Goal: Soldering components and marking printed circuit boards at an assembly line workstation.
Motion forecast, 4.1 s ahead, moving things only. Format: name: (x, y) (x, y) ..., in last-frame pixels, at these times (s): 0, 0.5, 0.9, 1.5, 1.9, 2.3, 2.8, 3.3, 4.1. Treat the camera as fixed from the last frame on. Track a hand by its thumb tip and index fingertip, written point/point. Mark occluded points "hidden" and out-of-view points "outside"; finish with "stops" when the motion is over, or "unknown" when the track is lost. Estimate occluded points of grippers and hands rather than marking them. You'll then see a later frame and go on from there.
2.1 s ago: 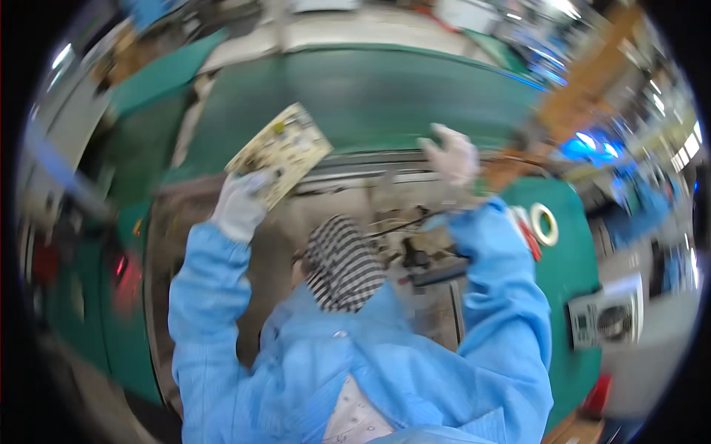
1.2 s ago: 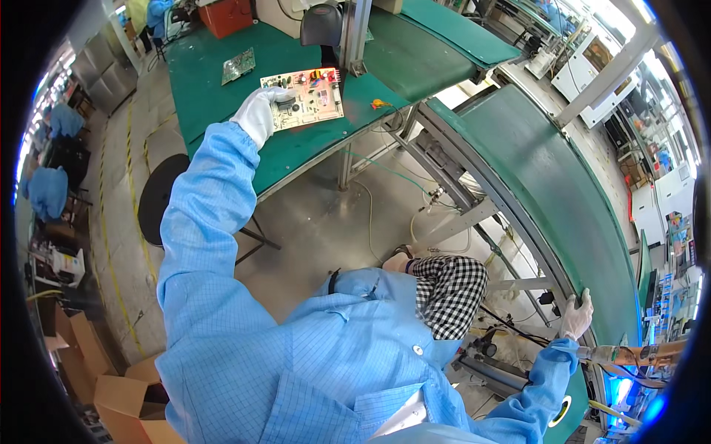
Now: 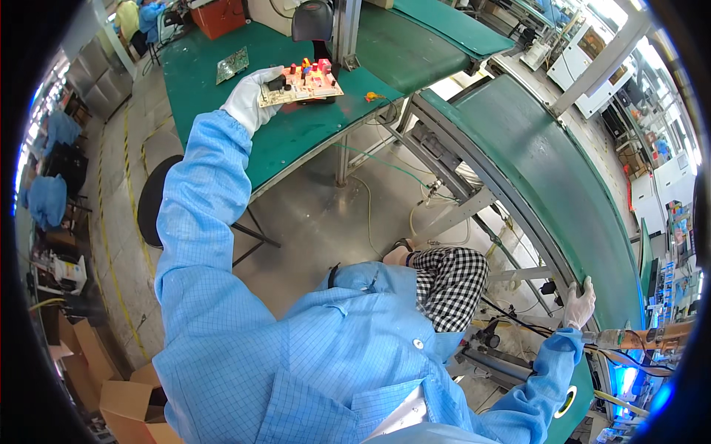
cream circuit board with green underside: (300, 87) (295, 86) (289, 83) (312, 81) (467, 213) (521, 291) (509, 308) (510, 312) (499, 310)
orange glue dispenser with blue nozzle: (650, 337) (650, 337) (650, 337) (650, 337) (650, 337) (644, 306) (631, 301) (629, 308) (630, 307)
left hand: (277, 64)/(285, 68) (275, 67)/(282, 71) (265, 66)/(272, 66) (287, 65)/(297, 68) (467, 210)/(474, 203) (516, 297)/(524, 280) (507, 318)/(519, 296) (505, 323)/(518, 301) (449, 321)/(498, 304)

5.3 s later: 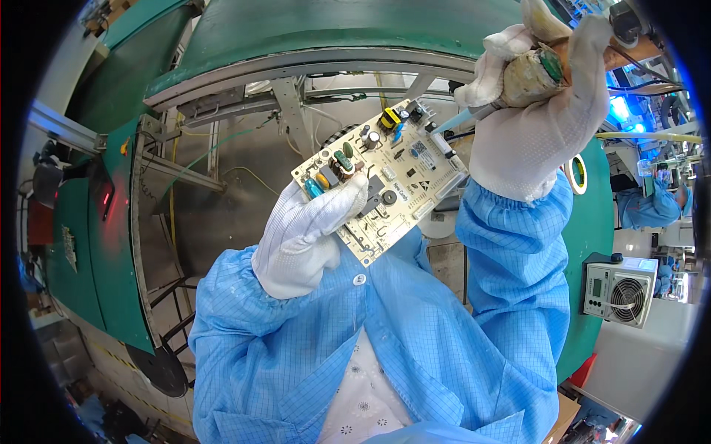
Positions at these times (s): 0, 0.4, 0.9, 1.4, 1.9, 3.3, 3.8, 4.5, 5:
cream circuit board with green underside: (380, 181) (367, 165) (371, 165) (222, 103) (109, 70) (95, 107) stops
cream circuit board with green underside: hidden hidden hidden hidden (578, 58) hidden hidden (514, 23) outside
orange glue dispenser with blue nozzle: (589, 58) (600, 60) (608, 61) (636, 57) stops
left hand: (338, 236)/(364, 185) (322, 163)/(352, 143) (323, 159)/(359, 144) (225, 103)/(247, 73) (128, 63)/(116, 66) (323, 27)/(303, 11) (320, 27)/(300, 15) (320, 19)/(304, 11) (407, 16)/(413, 11)
right hand: (600, 75)/(534, 14) (609, 87)/(540, 20) (617, 85)/(555, 25) (595, 64)/(547, 17) (490, 63)/(499, 64) (549, 62)/(554, 45) (547, 63)/(554, 50) (530, 21)/(531, 20) (446, 10)/(437, 11)

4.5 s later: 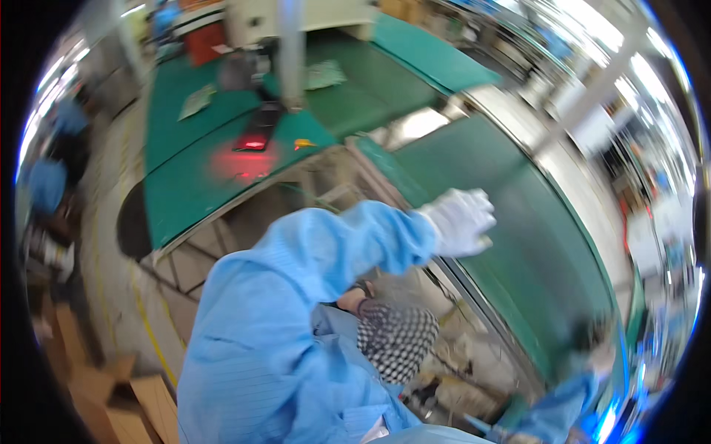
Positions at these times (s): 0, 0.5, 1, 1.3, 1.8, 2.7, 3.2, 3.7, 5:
cream circuit board with green underside: (590, 332) (560, 280) (511, 304) (407, 282) (206, 184) (210, 138) (216, 140) (367, 328) (420, 408)
orange glue dispenser with blue nozzle: (618, 427) (618, 427) (618, 427) (618, 427) (618, 427) (618, 427) (618, 427) (600, 438) outside
left hand: (487, 243)/(486, 223) (528, 299)/(535, 295) (478, 293)/(503, 284) (403, 247)/(441, 227) (225, 165)/(245, 151) (213, 123)/(221, 119) (220, 128)/(235, 116) (383, 297)/(406, 282) (407, 411)/(434, 373)
right hand: (601, 336)/(604, 335) (549, 318)/(546, 311) (489, 339)/(477, 323) (533, 323)/(552, 305) (535, 329)/(549, 318) (537, 330)/(552, 320) (613, 393)/(614, 366) (563, 420)/(587, 381) (535, 429)/(564, 389)

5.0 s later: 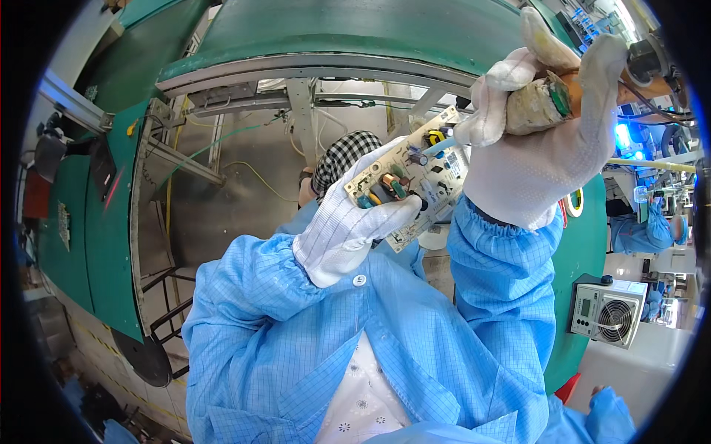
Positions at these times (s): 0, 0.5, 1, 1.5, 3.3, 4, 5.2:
cream circuit board with green underside: (409, 181) (400, 182) (403, 188) (393, 185) (381, 174) (333, 156) (103, 91)
orange glue dispenser with blue nozzle: (600, 89) (615, 86) (615, 88) hidden hidden (610, 80) (660, 116)
left hand: (417, 210)/(404, 154) (375, 231)/(401, 206) (385, 240)/(402, 202) (376, 241)/(382, 192) (335, 180)/(354, 165) (306, 162)/(326, 145) (184, 67)/(181, 45)
right hand: (563, 66)/(536, 23) (568, 62)/(558, 22) (559, 53)/(561, 17) unknown

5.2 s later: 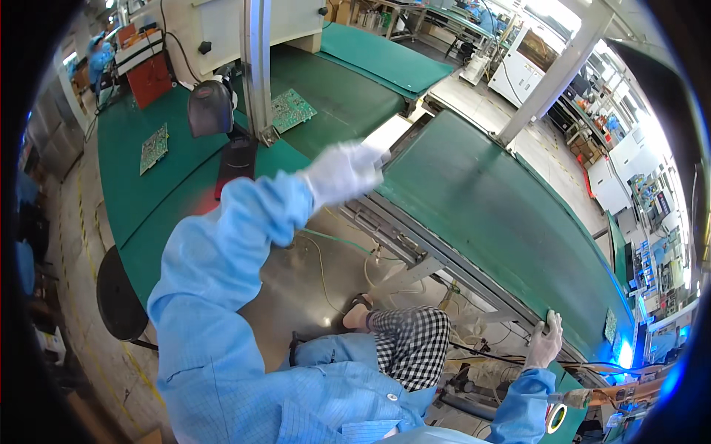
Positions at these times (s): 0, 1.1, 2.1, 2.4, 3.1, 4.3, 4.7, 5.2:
left hand: (373, 179)/(381, 154) (306, 312)/(308, 310) (309, 305)/(318, 305) (299, 312)/(307, 308) (304, 294)/(308, 282) (434, 399)/(444, 396) (467, 316)/(476, 313) (498, 215)/(502, 208)
right hand: (542, 324)/(553, 312) (490, 266)/(508, 255) (493, 267)/(502, 259) (494, 265)/(497, 258) (468, 314)/(496, 304) (472, 368)/(468, 360) (491, 428)/(491, 427) (535, 421)/(538, 425)

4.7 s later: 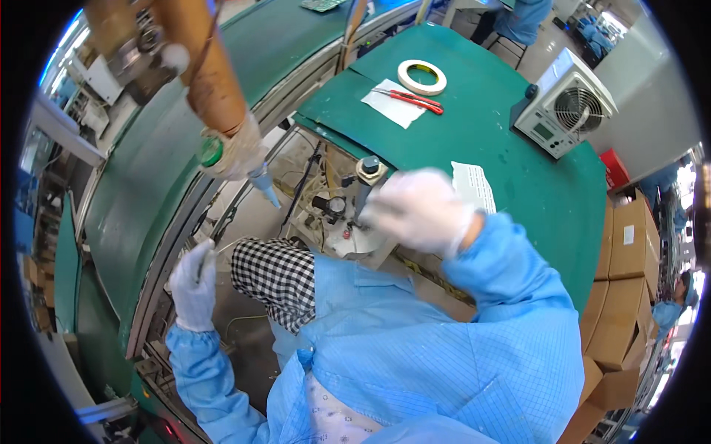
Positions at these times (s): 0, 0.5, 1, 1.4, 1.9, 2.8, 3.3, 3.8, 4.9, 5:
red tweezers: (412, 100) (411, 96) (414, 78) (383, 88) (318, 81) (311, 69) (322, 77) (322, 83) (325, 76) (325, 85)
left hand: (208, 257)/(205, 244) (133, 200)/(129, 193) (137, 209)/(133, 208) stops
right hand: (373, 214)/(380, 205) (421, 107)/(431, 102) (422, 91)/(431, 87) (392, 95)/(389, 87) (328, 106)/(318, 81) (319, 56)/(309, 56) (330, 66)/(326, 64) (329, 76)/(326, 75) (335, 73)/(327, 68) (340, 69)/(325, 71)

